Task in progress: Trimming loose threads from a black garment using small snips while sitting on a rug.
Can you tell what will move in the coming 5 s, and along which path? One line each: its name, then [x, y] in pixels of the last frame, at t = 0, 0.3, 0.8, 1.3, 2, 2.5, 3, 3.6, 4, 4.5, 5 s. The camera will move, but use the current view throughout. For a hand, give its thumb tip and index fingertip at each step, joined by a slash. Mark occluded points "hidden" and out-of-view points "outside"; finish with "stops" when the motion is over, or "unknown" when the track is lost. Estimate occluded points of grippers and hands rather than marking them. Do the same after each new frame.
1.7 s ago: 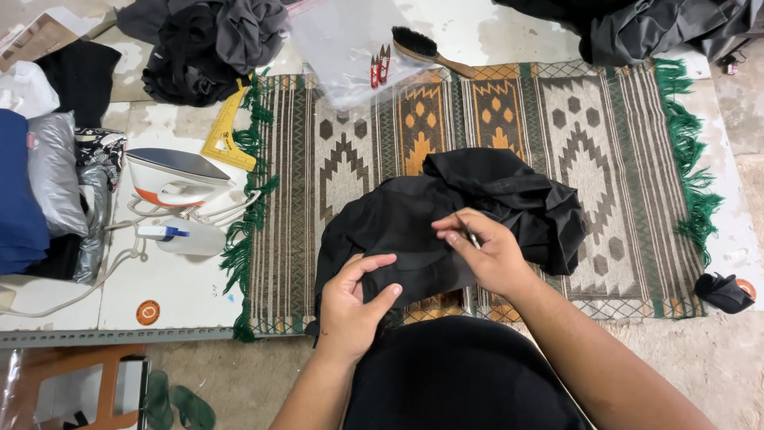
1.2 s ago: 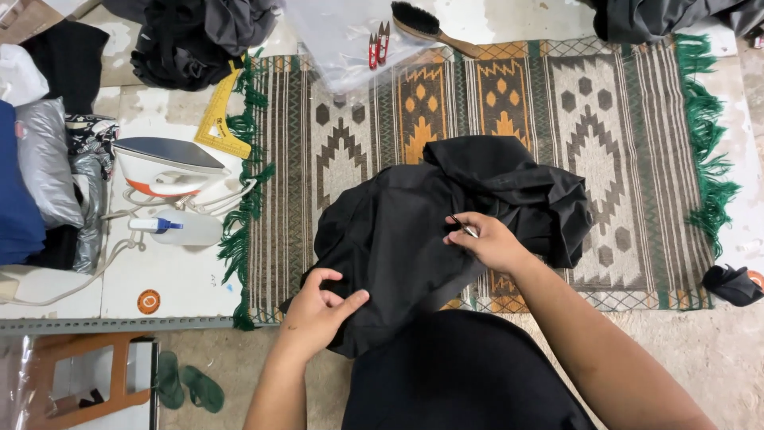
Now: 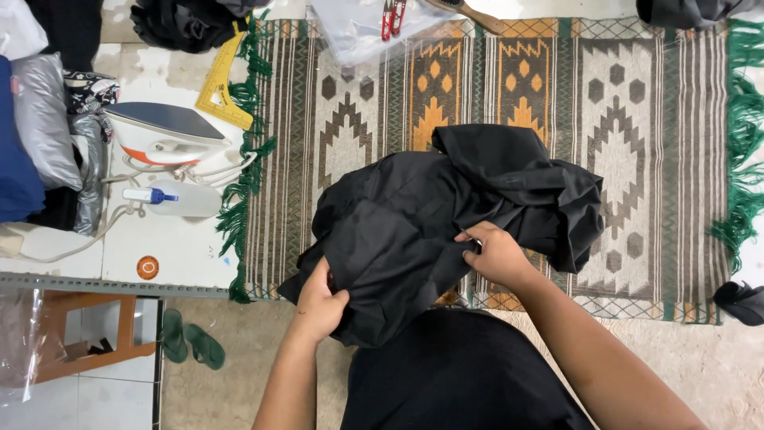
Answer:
black garment: [439, 221] [438, 225] [443, 224] [444, 230] [450, 239] [448, 241] [445, 239] [448, 239] [447, 241] [442, 242] [439, 245]
black and silver thread snips: [475, 245] [454, 221] [487, 232] [521, 250] [539, 272] [518, 305] [552, 279] [560, 322] [516, 293] [505, 282] [481, 295]
left hand: [347, 292]/[336, 248] [421, 324]/[442, 301] [416, 256]/[422, 242] [415, 265]/[433, 269] [449, 294]/[456, 307] [447, 282]/[463, 293] [439, 277]/[453, 279] [450, 276]/[454, 260] [450, 277]/[460, 273] [442, 272]/[451, 273] [444, 283]/[456, 271]
right hand: [465, 252]/[459, 241] [428, 231]/[438, 243] [463, 236]/[460, 236] [488, 255]/[491, 266] [494, 266]/[492, 252] [480, 288]/[478, 292] [507, 283]/[511, 286] [508, 344]/[521, 350] [469, 286]/[470, 269] [503, 285]/[497, 255] [469, 301]/[482, 282]

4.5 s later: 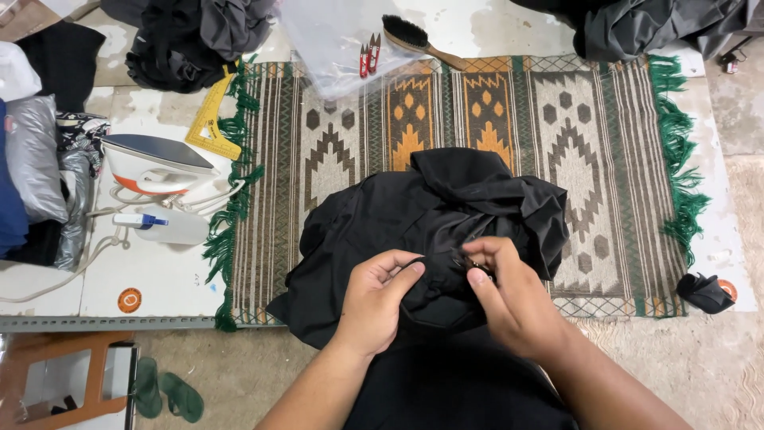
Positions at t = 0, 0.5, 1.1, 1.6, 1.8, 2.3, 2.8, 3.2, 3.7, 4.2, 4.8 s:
black and silver thread snips: [480, 270] [460, 286] [457, 288] [457, 291] [458, 290] [456, 288] [454, 285] [452, 284] [453, 283] [451, 284] [501, 246]
left hand: [422, 263]/[431, 263] [425, 270]/[434, 260] [425, 274]/[435, 262] [426, 276]/[434, 264] [426, 277]/[436, 266] [425, 277]/[434, 265] [422, 277]/[431, 267] [421, 277]/[429, 267] [419, 276]/[426, 266] [419, 277]/[427, 267] [408, 270]/[417, 265]
right hand: [478, 271]/[471, 248] [450, 292]/[460, 274] [444, 293]/[458, 276] [441, 289]/[458, 278] [441, 289]/[459, 279] [444, 289]/[456, 279] [447, 294]/[455, 278] [443, 290]/[451, 277] [446, 293]/[453, 276] [440, 292]/[448, 277] [467, 250]/[467, 234]

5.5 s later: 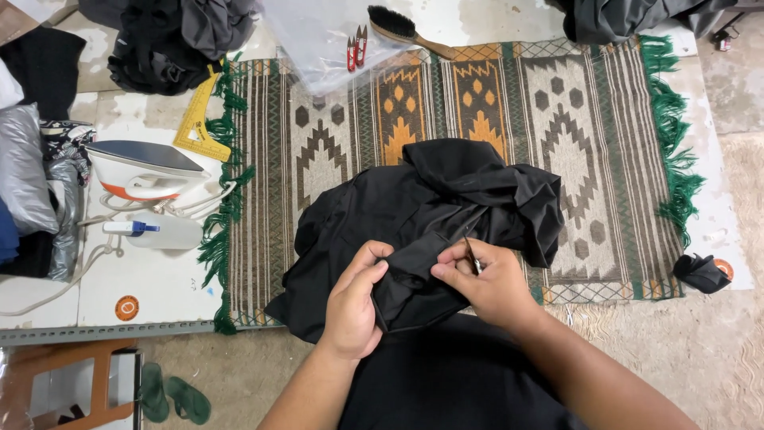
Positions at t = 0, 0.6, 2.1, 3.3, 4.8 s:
black garment: [415, 229] [441, 228] [442, 228] [424, 230] [402, 236]
black and silver thread snips: [473, 257] [574, 289] [502, 265] [517, 273] [470, 292]
left hand: [383, 264]/[393, 264] [402, 243]/[411, 243] [434, 288]/[433, 258] [364, 290]/[379, 308] [421, 311]/[408, 332]
right hand: [436, 270]/[444, 267] [548, 295]/[549, 301] [471, 269]/[469, 250] [499, 270]/[498, 260] [436, 298]/[438, 289]

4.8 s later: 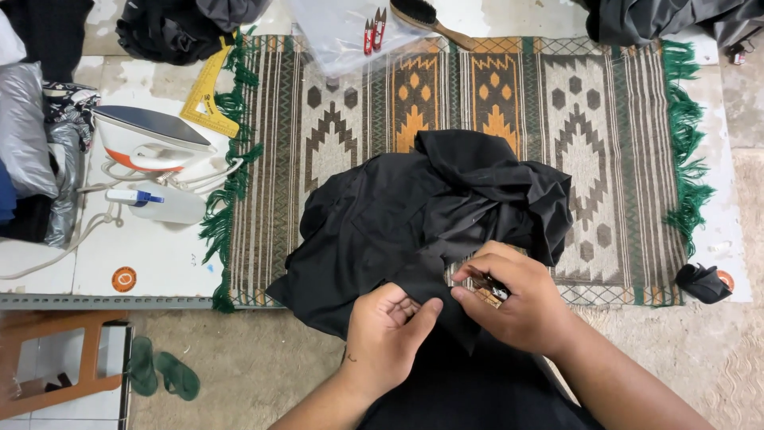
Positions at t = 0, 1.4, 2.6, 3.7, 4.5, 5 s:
black and silver thread snips: [491, 285] [483, 289] [480, 295] [480, 295] [486, 281] [471, 229]
left hand: [439, 302]/[424, 322] [446, 298]/[411, 329] [436, 286]/[416, 314] [436, 289]/[433, 311] [400, 252]/[394, 274] [417, 294]/[388, 303]
right hand: [455, 289]/[458, 280] [460, 292]/[465, 287] [467, 302]/[470, 285] [467, 305]/[473, 288] [460, 293]/[449, 261] [458, 234]/[463, 244]

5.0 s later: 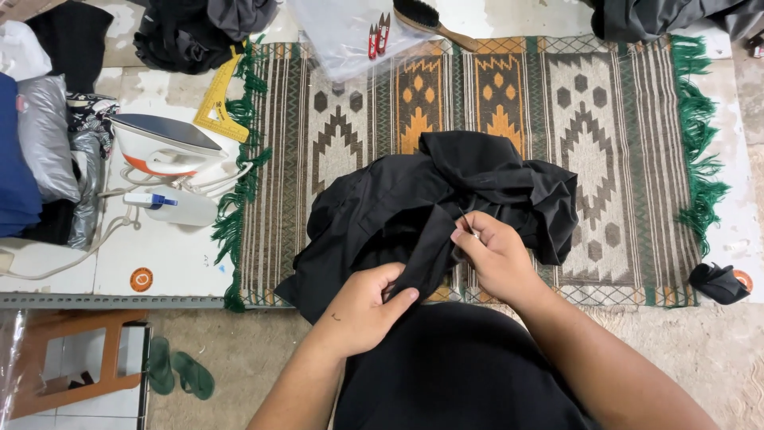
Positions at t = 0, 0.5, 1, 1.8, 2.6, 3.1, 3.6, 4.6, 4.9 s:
black garment: [430, 217] [429, 213] [429, 211] [429, 212] [439, 209] [453, 207] [462, 208] [457, 214] [439, 223]
black and silver thread snips: [469, 227] [482, 206] [484, 204] [516, 214] [489, 285] [487, 284] [491, 285] [491, 290] [512, 266]
left hand: [415, 291]/[385, 299] [393, 283]/[410, 251] [401, 275]/[405, 271] [420, 280]/[404, 309] [452, 320]/[441, 291] [435, 310]/[436, 273] [441, 311]/[440, 278] [455, 323]/[451, 329] [407, 337]/[396, 338]
right hand: [457, 232]/[461, 242] [469, 214]/[473, 226] [467, 212]/[464, 217] [492, 213]/[492, 209] [454, 311]/[454, 304] [456, 301]/[463, 302] [468, 296]/[466, 304] [469, 310]/[434, 272] [492, 284]/[510, 278]

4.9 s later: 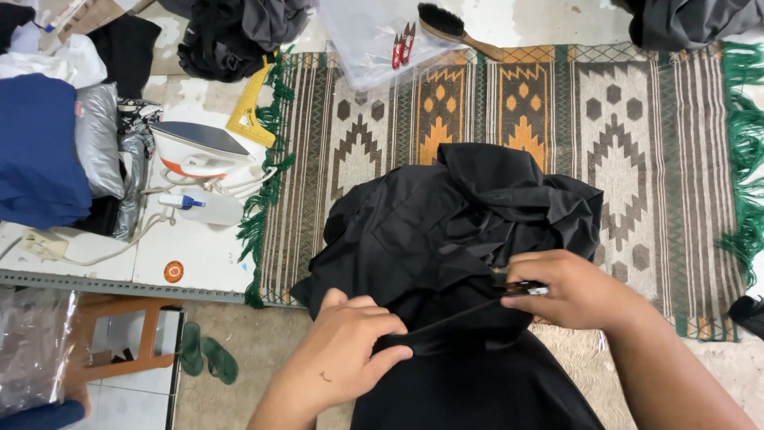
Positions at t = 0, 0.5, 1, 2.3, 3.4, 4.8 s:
black garment: [451, 239] [443, 232] [441, 235] [459, 231] [446, 213] [471, 155]
black and silver thread snips: [523, 288] [576, 224] [547, 214] [441, 239] [387, 82] [387, 82]
left hand: [411, 351]/[401, 350] [371, 280]/[366, 274] [383, 277]/[365, 235] [430, 246]/[428, 236] [353, 239]/[319, 227] [320, 189]/[273, 185]
right hand: [502, 304]/[522, 299] [572, 229]/[570, 213] [532, 213]/[537, 202] [442, 247]/[442, 226] [434, 205]/[443, 168] [595, 109]/[654, 56]

